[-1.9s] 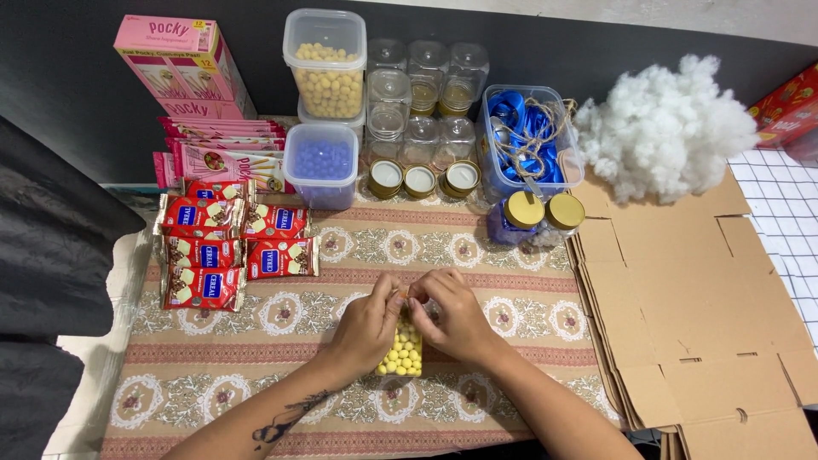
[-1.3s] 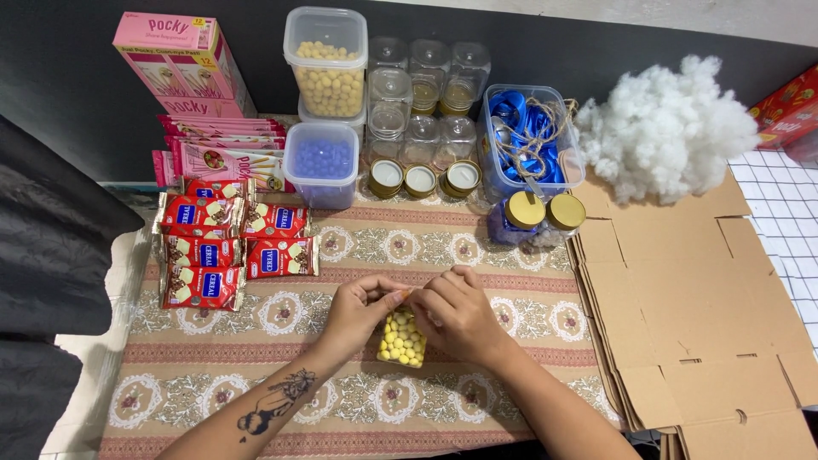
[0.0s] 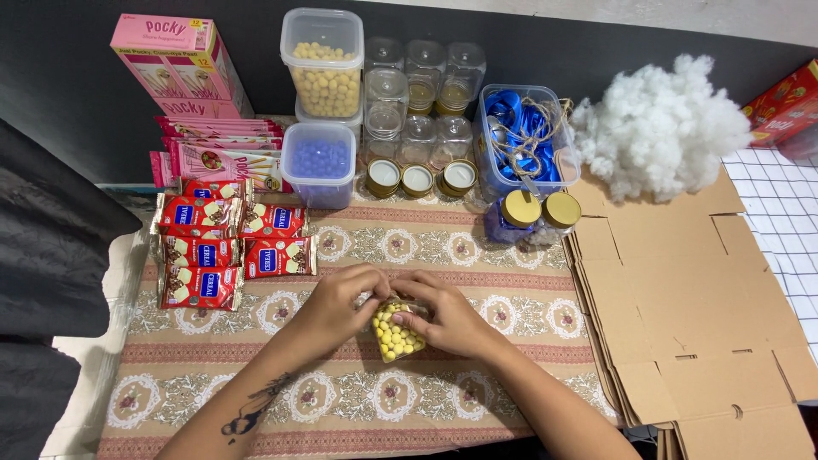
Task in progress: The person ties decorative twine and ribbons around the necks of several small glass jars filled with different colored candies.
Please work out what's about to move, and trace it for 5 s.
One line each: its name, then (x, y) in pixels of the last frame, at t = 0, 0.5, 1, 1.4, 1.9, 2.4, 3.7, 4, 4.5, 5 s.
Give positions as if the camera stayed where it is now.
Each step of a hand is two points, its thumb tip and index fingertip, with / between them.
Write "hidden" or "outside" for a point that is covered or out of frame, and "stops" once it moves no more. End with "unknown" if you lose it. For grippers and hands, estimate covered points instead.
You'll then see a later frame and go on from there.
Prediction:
small jar of yellow candies: (397, 328) (400, 325) (401, 324) (400, 325) (399, 324) (399, 323) (392, 297) (379, 282) (361, 266) (363, 262)
piece of jute twine: (390, 296) (395, 293) (399, 293) (397, 293) (397, 299) (396, 299) (389, 275) (382, 256) hidden hidden
left hand: (374, 302)/(382, 300) (384, 303)/(387, 307) (383, 303)/(384, 308) (381, 304)/(380, 308) (374, 309)/(374, 312) (364, 306)/(373, 302) (383, 355)/(385, 252) (379, 321)/(382, 246) (369, 297)/(377, 242) (383, 297)/(385, 247)
right hand: (397, 318)/(388, 290) (404, 294)/(396, 289) (410, 294)/(409, 292) (408, 299)/(403, 289) (419, 301)/(407, 296) (432, 300)/(416, 290) (399, 335)/(398, 257) (402, 307)/(406, 254) (549, 152)/(554, 153) (554, 144)/(548, 153)

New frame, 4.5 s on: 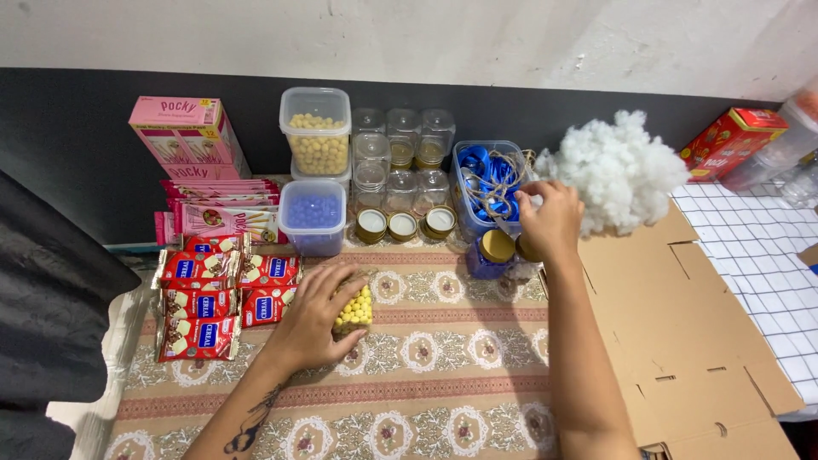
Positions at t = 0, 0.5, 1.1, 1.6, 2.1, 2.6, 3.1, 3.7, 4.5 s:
small jar of blue candies: (491, 256) (491, 256) (491, 256) (491, 256) (491, 256) (491, 256) (478, 264) (457, 287) (424, 358)
piece of jute twine: (509, 199) (510, 188) (534, 191) (449, 264) (427, 320) (442, 340) (412, 381) (421, 353) (389, 343)
left hand: (363, 333)/(368, 281) (376, 332)/(376, 284) (410, 375)/(419, 349) (415, 366)/(395, 297) (409, 363)/(406, 376) (405, 362)/(402, 381) (410, 374)/(407, 385) (394, 353)/(399, 364) (386, 350)/(401, 339)
right hand: (515, 194)/(520, 194) (519, 187)/(515, 195) (560, 179)/(544, 175) (393, 332)/(388, 336) (444, 297)/(434, 296) (491, 275)/(498, 257) (467, 291)/(483, 269) (454, 311)/(461, 266) (421, 361)/(410, 332)

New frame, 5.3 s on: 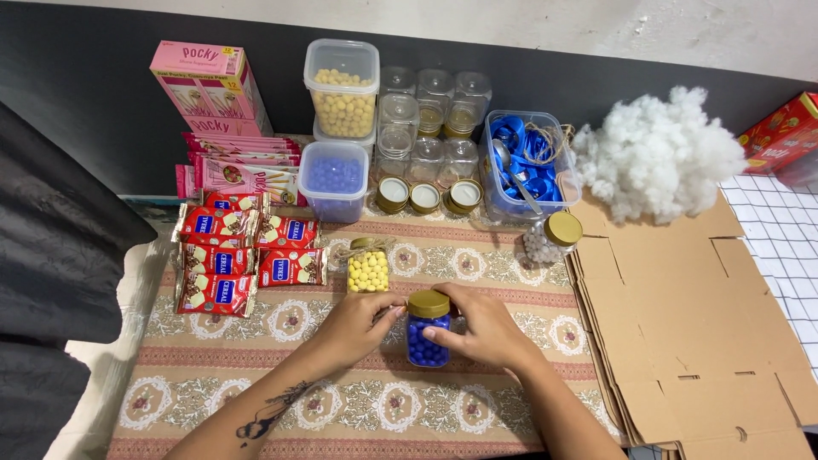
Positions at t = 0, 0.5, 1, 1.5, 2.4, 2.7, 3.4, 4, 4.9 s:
piece of jute twine: (400, 305) (403, 310) (398, 309) (390, 301) (418, 312) (424, 313) (441, 291) (440, 294) (437, 282)
left hand: (394, 313)/(405, 311) (395, 315)/(399, 320) (384, 311)/(385, 324) (348, 259)/(355, 277) (357, 269)/(359, 270) (386, 285)/(389, 278) (447, 306)/(454, 291) (435, 298)/(437, 291) (424, 291)/(438, 293)
right hand: (426, 333)/(427, 296) (424, 326)/(426, 304) (422, 328)/(419, 301) (423, 331)/(423, 305) (477, 294)/(473, 279) (489, 265)/(483, 268) (450, 278)/(452, 276) (452, 280)/(445, 288) (440, 282)/(425, 265)

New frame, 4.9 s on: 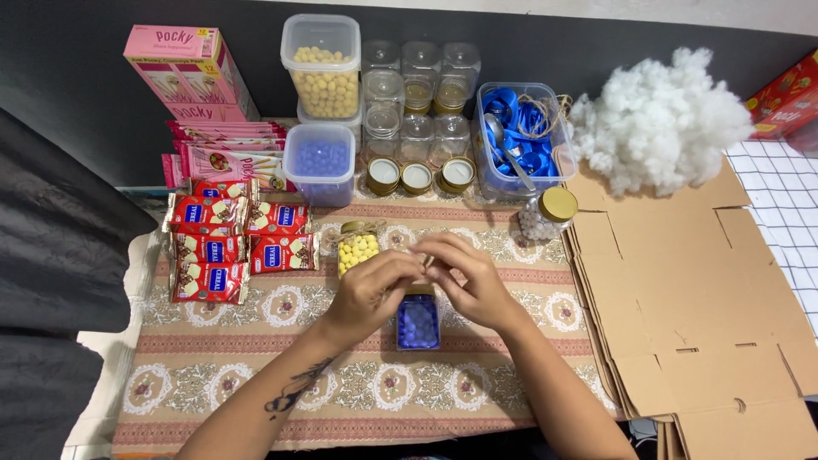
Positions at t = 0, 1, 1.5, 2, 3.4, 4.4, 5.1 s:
small jar of blue candies: (417, 318) (417, 318) (417, 318) (416, 318) (421, 326) (406, 335) (420, 334)
piece of jute twine: (423, 266) (407, 299) (414, 296) (411, 298) (414, 298) (412, 304) (414, 305)
left hand: (411, 275)/(423, 277) (327, 252)/(334, 245) (388, 301)/(395, 299) (395, 306)/(394, 304) (398, 298)/(401, 321) (404, 306)/(406, 310) (410, 312)/(424, 297)
right hand: (425, 266)/(410, 249) (456, 284)/(444, 267) (432, 291)/(428, 290) (424, 299)/(425, 297) (424, 297)/(425, 298) (419, 301)/(418, 308) (418, 308)/(416, 298)

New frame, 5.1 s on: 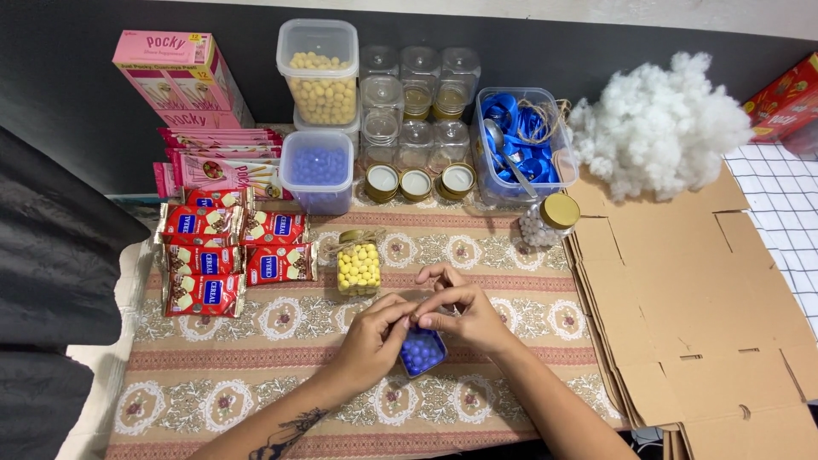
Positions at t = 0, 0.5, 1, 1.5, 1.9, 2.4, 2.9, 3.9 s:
small jar of blue candies: (421, 346) (412, 348) (409, 346) (404, 359) (411, 348) (414, 342) stops
left hand: (410, 324)/(424, 308) (415, 321)/(421, 310) (411, 312)/(415, 319) (394, 318)/(407, 315) (411, 316)/(407, 313) (404, 314)/(398, 307) (407, 322)/(402, 313) (383, 321)/(383, 329)
right hand: (419, 320)/(416, 310) (414, 321)/(408, 315) (423, 308)/(416, 308) (416, 320)/(420, 321) (423, 319)/(427, 316) (422, 318)/(425, 318) (415, 300)/(413, 307) (428, 300)/(430, 305)

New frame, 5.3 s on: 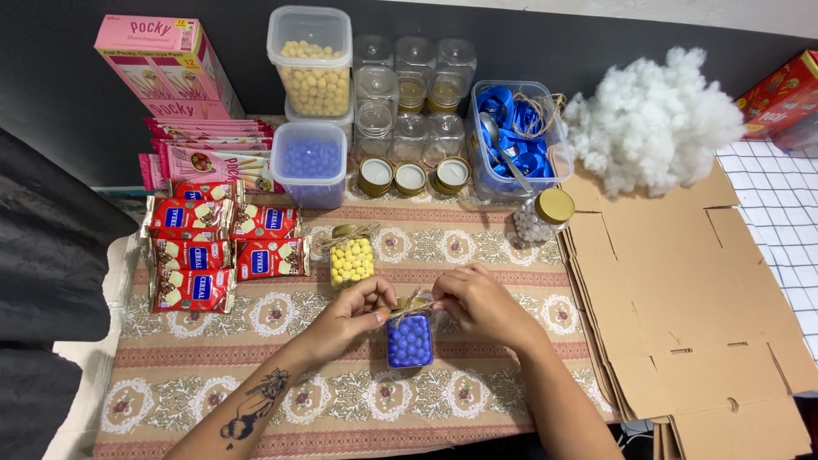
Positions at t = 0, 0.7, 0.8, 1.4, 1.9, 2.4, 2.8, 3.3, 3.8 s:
small jar of blue candies: (409, 335) (405, 328) (405, 328) (402, 321) (410, 274) stops
piece of jute twine: (410, 308) (405, 298) (407, 298) (396, 300) (408, 253) stops
piece of jute twine: (536, 114) (536, 114) (536, 114) (536, 114) (536, 114) (536, 114) (536, 114) (536, 115) (560, 114)
left hand: (383, 315)/(391, 303) (392, 304)/(388, 291) (390, 307)/(390, 289) (360, 283)/(356, 244) (357, 288)/(336, 221) (357, 303)/(342, 222) (376, 296)/(358, 237) (381, 300)/(375, 256) (380, 294)/(375, 256)
right hand: (439, 304)/(437, 304) (419, 289)/(408, 290) (420, 287)/(409, 285) (395, 369)/(394, 284) (402, 317)/(424, 247) (398, 304)/(424, 238) (535, 203)/(532, 198) (554, 123)/(544, 126) (581, 83)/(570, 75)

